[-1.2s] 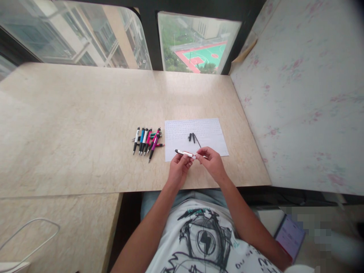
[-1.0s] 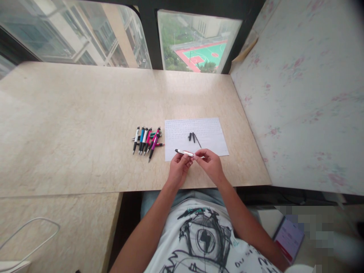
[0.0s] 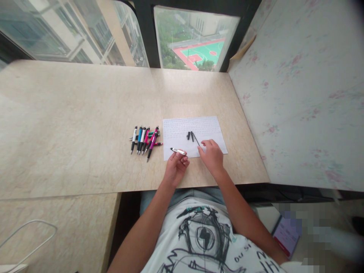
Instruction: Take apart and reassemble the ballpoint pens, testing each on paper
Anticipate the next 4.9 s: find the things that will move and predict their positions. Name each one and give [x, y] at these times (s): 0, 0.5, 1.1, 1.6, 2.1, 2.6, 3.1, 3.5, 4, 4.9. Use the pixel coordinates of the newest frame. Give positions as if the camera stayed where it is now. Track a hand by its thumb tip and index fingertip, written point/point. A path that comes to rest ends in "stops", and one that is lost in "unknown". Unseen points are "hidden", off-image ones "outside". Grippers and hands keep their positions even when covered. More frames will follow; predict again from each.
thin ink refill: [196, 140] [197, 137] [198, 156] [198, 155] [196, 155] [195, 156] [196, 154] [195, 154] [198, 153] [198, 154]
small pen spring: hidden hidden hidden hidden hidden hidden hidden [196, 137] [201, 136] [206, 156]
left hand: [180, 152]/[181, 152] [177, 152]/[178, 152] [180, 153]/[181, 151] [182, 153]/[182, 151] [185, 154]/[185, 152] stops
right hand: [201, 147]/[201, 144] [202, 144]/[202, 146] [209, 158]/[207, 159] [210, 159]/[206, 160] [203, 157]/[202, 162] [199, 156]/[201, 164] [198, 140]/[195, 134] [197, 139]/[195, 137] [202, 137]/[199, 138] [210, 158]/[208, 158]

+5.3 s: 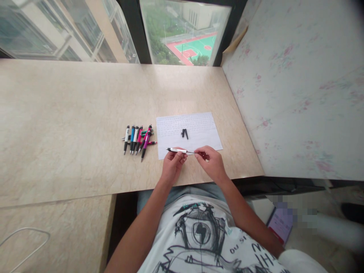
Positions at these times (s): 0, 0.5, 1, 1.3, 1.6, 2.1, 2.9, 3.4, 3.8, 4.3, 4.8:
slim black pen tube: [187, 134] [187, 134] [187, 134] [186, 133] [191, 131] [206, 152] [192, 153] stops
right hand: [197, 155]/[195, 155] [196, 152]/[194, 153] [194, 146]/[192, 140] [189, 137]/[190, 136] [196, 135]/[195, 136] [211, 154]/[210, 153] [199, 155]/[197, 154] [197, 153]/[197, 156] [196, 152]/[195, 154] [196, 151]/[197, 156] [196, 151]/[197, 157]

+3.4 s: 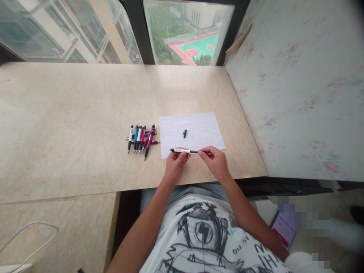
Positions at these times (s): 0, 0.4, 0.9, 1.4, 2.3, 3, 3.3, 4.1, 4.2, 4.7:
black rubber grip sleeve: [185, 133] [185, 133] [185, 133] [185, 133] [185, 133] [185, 133] [185, 133] [197, 137] [203, 140] [207, 150]
right hand: [199, 152]/[199, 155] [199, 151]/[197, 153] [199, 151]/[199, 156] [199, 150]/[200, 156] [198, 152]/[197, 155] [197, 151]/[199, 158] [202, 141]/[198, 145] [200, 142]/[198, 132] [205, 144]/[204, 135] [211, 152]/[209, 152]

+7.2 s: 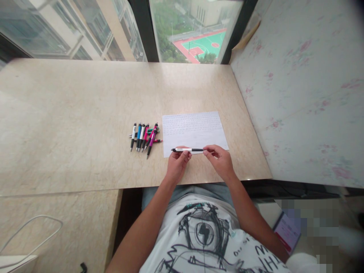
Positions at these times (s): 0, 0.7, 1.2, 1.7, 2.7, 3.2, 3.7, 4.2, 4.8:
white ballpoint pen (barrel with black clicker): [187, 150] [187, 150] [186, 150] [187, 151] [196, 149] [213, 146] [199, 132] [199, 133] [205, 139]
black rubber grip sleeve: [197, 150] [197, 152] [196, 151] [197, 152] [203, 155] [201, 143] [191, 132] [191, 128] [200, 148]
silver pen tip cone: [204, 150] [204, 152] [203, 151] [203, 154] [197, 145] [194, 141] [185, 133] [184, 124] [199, 154]
right hand: [205, 152]/[203, 151] [204, 147]/[201, 146] [202, 149]/[204, 157] [204, 149]/[204, 159] [200, 155]/[199, 156] [199, 141]/[198, 143] [188, 127]/[190, 135] [189, 128]/[187, 128] [201, 138]/[211, 126]

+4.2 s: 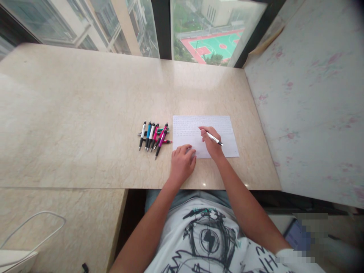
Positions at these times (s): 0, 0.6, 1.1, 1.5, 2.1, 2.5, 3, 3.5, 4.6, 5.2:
white ballpoint pen (barrel with black clicker): [212, 137] [218, 144] [219, 146] [220, 145] [223, 145] [238, 139] [213, 136] [210, 138] [210, 137] [216, 137]
black rubber grip sleeve: [205, 132] [213, 153] [214, 155] [214, 155] [216, 153] [227, 148] [205, 135] [203, 136] [205, 136] [207, 135]
silver pen tip cone: [200, 127] [211, 159] [210, 161] [210, 160] [211, 159] [222, 153] [199, 135] [199, 135] [200, 136] [203, 134]
right hand: [202, 131]/[199, 131] [215, 143]/[224, 130] [217, 145]/[225, 131] [218, 145]/[226, 132] [219, 144]/[230, 132] [226, 133]/[217, 138] [202, 130]/[199, 136] [200, 131]/[200, 139] [202, 131]/[202, 138] [206, 129]/[205, 136]

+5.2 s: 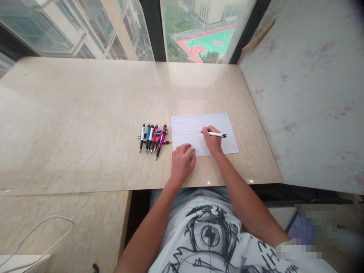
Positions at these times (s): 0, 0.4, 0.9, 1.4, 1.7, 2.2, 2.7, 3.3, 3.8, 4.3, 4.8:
white ballpoint pen (barrel with black clicker): [214, 134] [222, 136] [221, 142] [221, 143] [221, 144] [220, 144] [222, 142] [255, 134] [264, 135] stops
black rubber grip sleeve: [205, 133] [210, 133] [215, 150] [215, 152] [216, 153] [215, 153] [218, 152] hidden hidden hidden hidden
silver pen tip cone: [201, 132] [204, 132] [212, 155] [212, 158] [212, 159] [211, 159] [216, 158] hidden hidden hidden hidden
right hand: [204, 127]/[203, 134] [211, 131]/[208, 133] [218, 141]/[227, 130] [219, 143]/[226, 131] [218, 144]/[225, 131] [217, 145]/[228, 130] [221, 140]/[219, 139] [252, 141]/[252, 137] [267, 142]/[267, 142] [269, 144]/[269, 142] [265, 142]/[265, 140]

